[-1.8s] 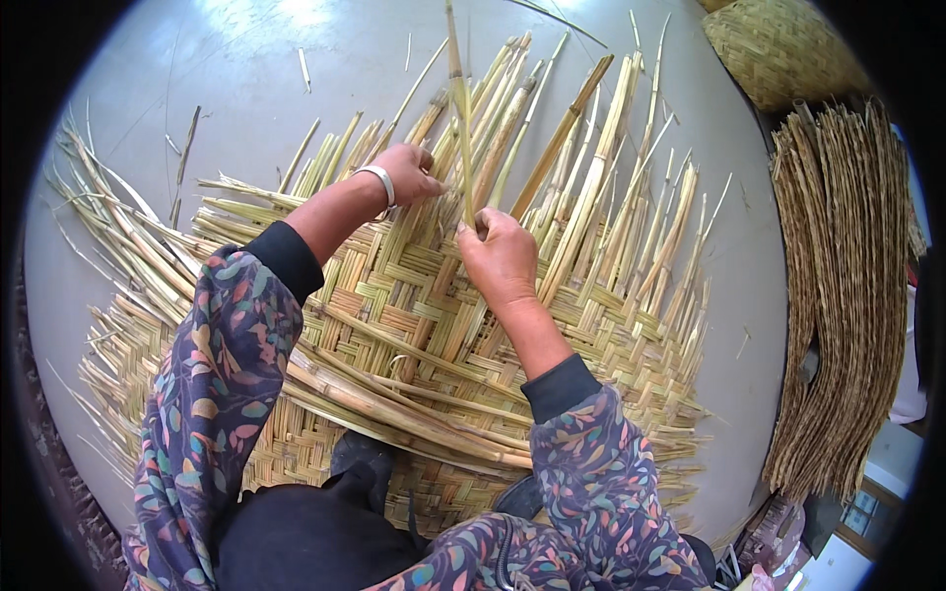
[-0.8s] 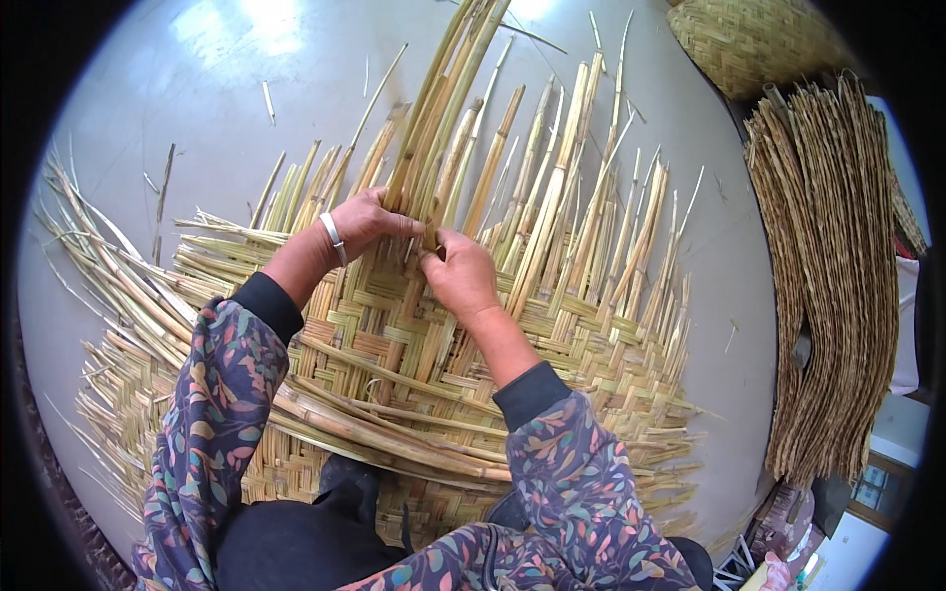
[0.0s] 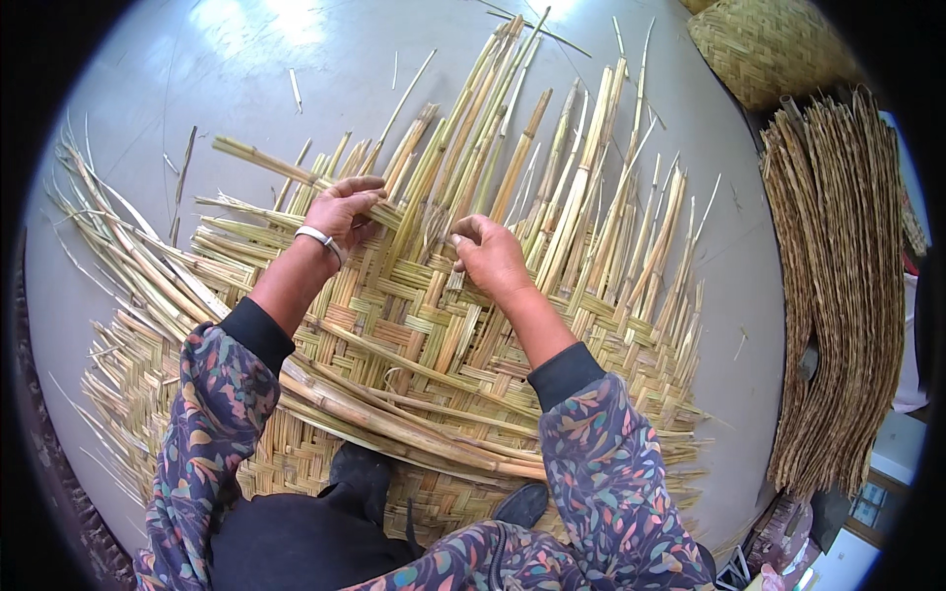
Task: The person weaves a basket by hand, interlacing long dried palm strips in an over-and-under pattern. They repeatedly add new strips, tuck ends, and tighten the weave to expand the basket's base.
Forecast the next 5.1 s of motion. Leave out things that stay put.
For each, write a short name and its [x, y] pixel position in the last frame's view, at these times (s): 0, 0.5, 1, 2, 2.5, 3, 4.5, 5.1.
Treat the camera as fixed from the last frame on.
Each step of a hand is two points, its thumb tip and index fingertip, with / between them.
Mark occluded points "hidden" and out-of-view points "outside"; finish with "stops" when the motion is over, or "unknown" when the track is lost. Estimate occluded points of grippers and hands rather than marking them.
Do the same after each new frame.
flat yellow-green palm strip: [414, 226] [405, 238] [380, 231] [395, 209] [401, 209] [401, 215] [387, 236] [386, 240]
left hand: [373, 193]/[377, 182] [363, 216]/[369, 207] [325, 213]/[329, 201] [379, 194]/[374, 182] [391, 195]/[385, 191] [382, 191]/[386, 186] [314, 222]/[303, 204] [375, 296]/[369, 259]
right hand: [454, 242]/[455, 234] [455, 249]/[459, 243] [399, 241]/[397, 218] [386, 220]/[399, 222] [391, 217]/[398, 222] [388, 219]/[395, 221] [399, 281]/[403, 243] [428, 292]/[445, 249]

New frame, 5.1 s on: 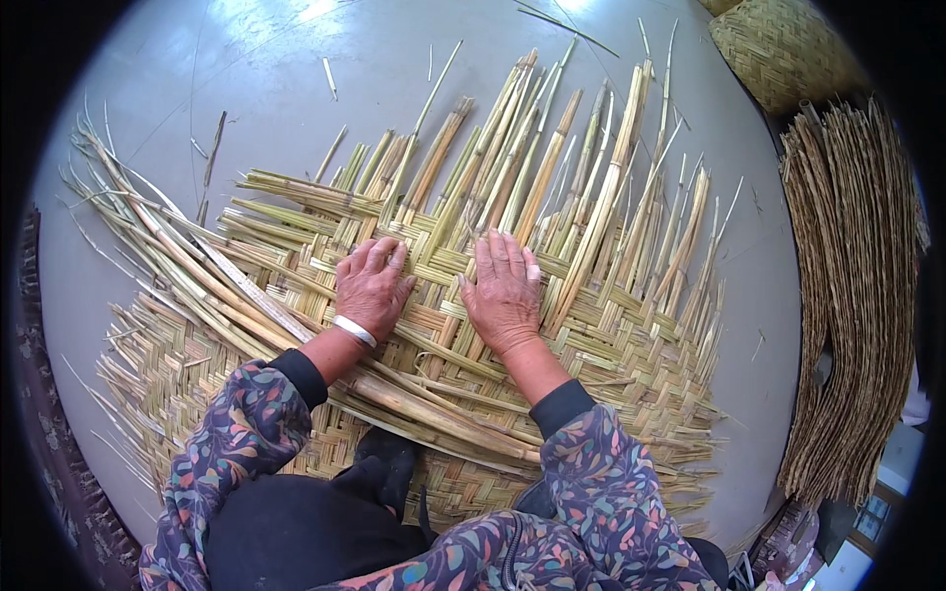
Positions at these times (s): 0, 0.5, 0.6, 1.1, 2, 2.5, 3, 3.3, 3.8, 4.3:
long tapered yellow-green palm strip: [396, 331] [396, 331] [398, 332] [436, 327] [456, 318] [446, 330] [447, 353] [451, 337] [459, 365] [460, 340]
left hand: [409, 282]/[404, 246] [415, 303]/[418, 280] [422, 329]/[425, 311] [415, 317]/[404, 305] [439, 314]/[437, 302] [450, 307]/[433, 320] [438, 342]/[433, 346] [439, 335]/[430, 328] [447, 358]/[437, 353] [415, 354]/[406, 341]
right hand: [462, 280]/[480, 238] [466, 301]/[480, 260] [470, 329]/[477, 295] [454, 343]/[449, 329] [513, 312]/[501, 315] [511, 328]/[506, 315] [492, 352]/[489, 333] [505, 344]/[498, 322] [513, 341]/[499, 323] [465, 324]/[458, 317]

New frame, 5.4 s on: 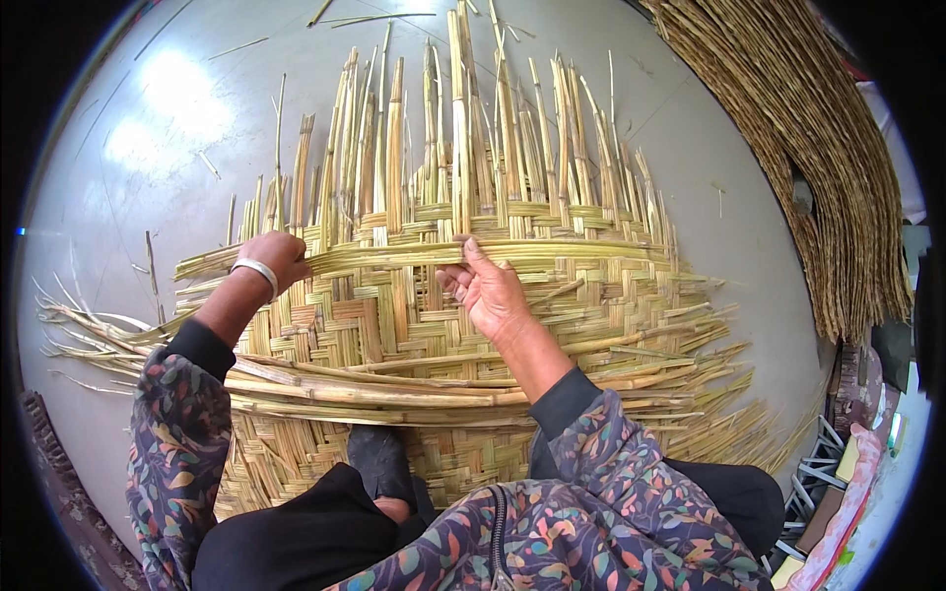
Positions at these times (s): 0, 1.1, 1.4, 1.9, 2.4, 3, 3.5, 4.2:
long tapered yellow-green palm strip: [333, 262] [368, 124] [381, 128] [398, 120] [373, 130] [380, 134] [435, 120] [439, 169]
left hand: [308, 274]/[294, 265] [373, 129]/[370, 132] [389, 131]/[392, 132] [415, 123]/[415, 125] [391, 116]/[401, 120] [390, 114]/[406, 124] [444, 128]/[451, 140] [386, 180]/[380, 189]
right hand: [474, 241]/[462, 241] [536, 174]/[524, 176] [488, 152]/[483, 154] [476, 162]/[482, 159] [468, 156]/[475, 149] [510, 78]/[475, 94] [490, 64]/[468, 60] [549, 148]/[544, 144]

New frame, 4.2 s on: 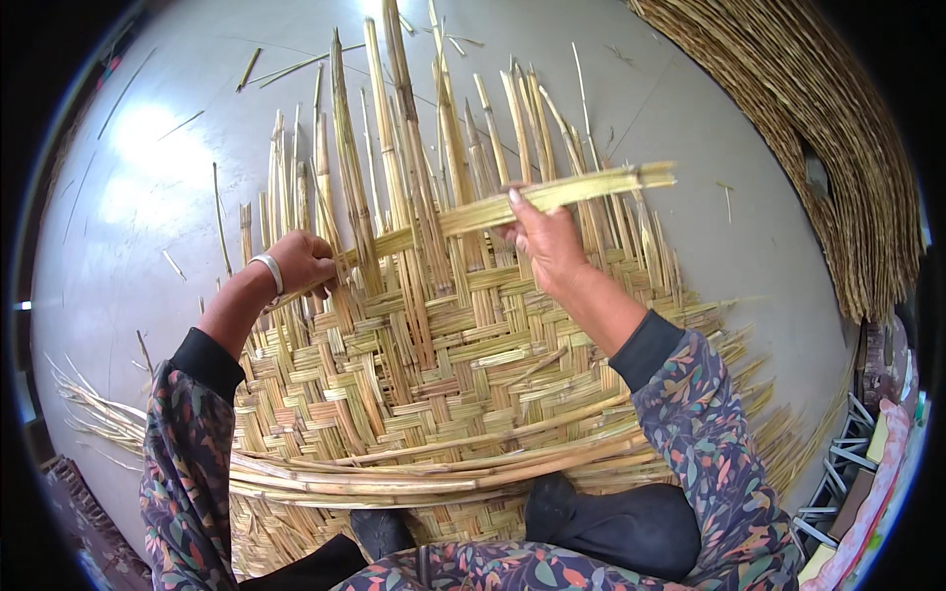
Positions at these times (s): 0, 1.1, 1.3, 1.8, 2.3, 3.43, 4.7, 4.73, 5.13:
long tapered yellow-green palm strip: [384, 245] [402, 266] [392, 272] [400, 278] [449, 266] [418, 270] [419, 272] [418, 271] [435, 266]
left hand: [335, 263]/[331, 273] [323, 282]/[309, 288] [327, 286]/[313, 292] [372, 281]/[370, 266] [481, 268]/[468, 260] [463, 241]/[448, 251] [474, 249]/[465, 244] [474, 250]/[465, 245] [465, 257]/[466, 248]
right hand: [509, 194]/[503, 187] [555, 229]/[541, 234] [561, 232]/[552, 234] [565, 239]/[553, 240] [549, 200]/[532, 207] [469, 184]/[477, 183] [501, 163]/[496, 150] [506, 164]/[503, 150] [549, 201]/[540, 194]

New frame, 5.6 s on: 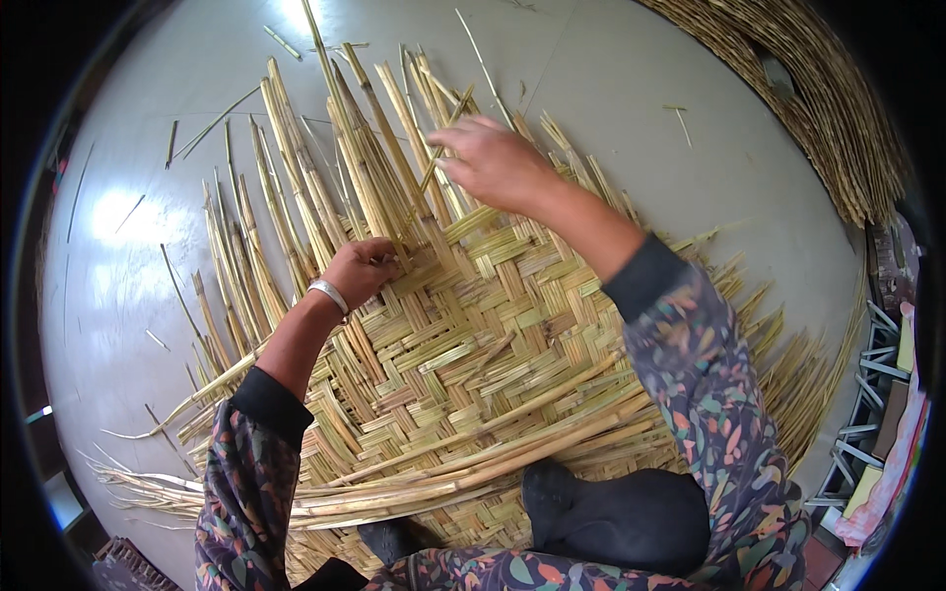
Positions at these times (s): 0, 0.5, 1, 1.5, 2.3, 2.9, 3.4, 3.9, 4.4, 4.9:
long tapered yellow-green palm strip: [370, 278] [374, 278] [374, 281] [378, 283] [414, 265] [404, 270] stops
left hand: [397, 268]/[401, 260] [399, 266]/[399, 257] [396, 263]/[396, 247] [394, 275]/[393, 270] [473, 230]/[458, 232] [458, 218]/[444, 228] [458, 218]/[445, 228] [454, 218]/[443, 229] [448, 217]/[438, 229] [467, 225]/[456, 229]
right hand: [436, 154]/[436, 135] [461, 211]/[468, 202] [468, 234]/[474, 223] [486, 234]/[496, 226] [526, 194]/[523, 197] [513, 193]/[515, 185] [509, 191]/[502, 185] [471, 193]/[489, 182] [473, 196]/[480, 179] [489, 185]/[480, 172]

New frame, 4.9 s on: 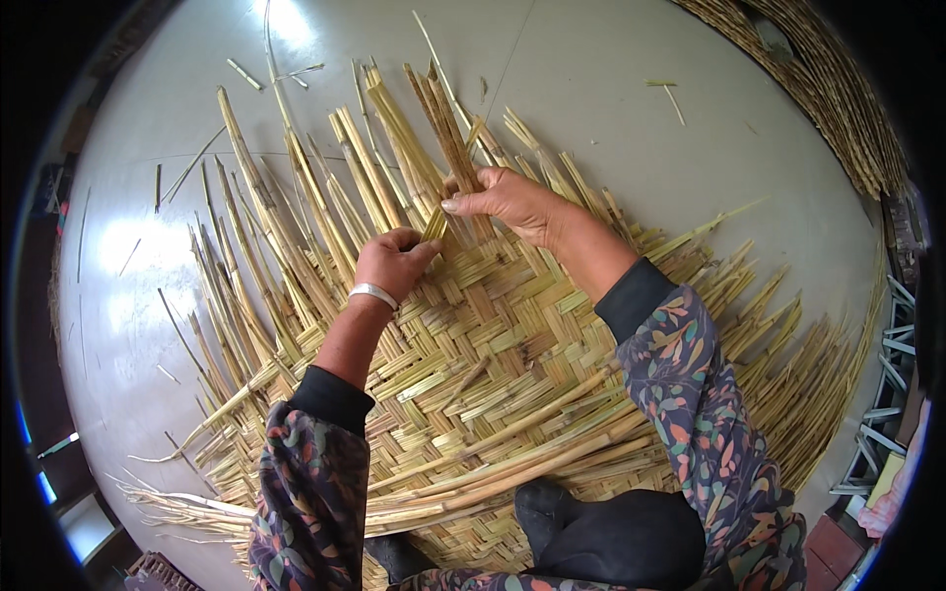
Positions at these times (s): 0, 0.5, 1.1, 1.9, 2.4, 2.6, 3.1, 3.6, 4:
long tapered yellow-green palm strip: [370, 298] [374, 293] [381, 283] [379, 285] [380, 289] [390, 286] stops
left hand: [436, 245]/[428, 249] [435, 247]/[433, 245] [435, 252]/[426, 248] [424, 253]/[425, 243] [450, 232]/[439, 212] [494, 220]/[491, 190] [516, 219]/[491, 212] [513, 225]/[495, 216] [511, 208]/[491, 207]
right hand: [446, 204]/[441, 189] [492, 192]/[489, 185] [499, 199]/[500, 193] [497, 195]/[504, 196] [506, 200]/[505, 200] [517, 200]/[510, 196] [527, 184]/[529, 160] [488, 126]/[486, 146] [489, 120]/[485, 145]

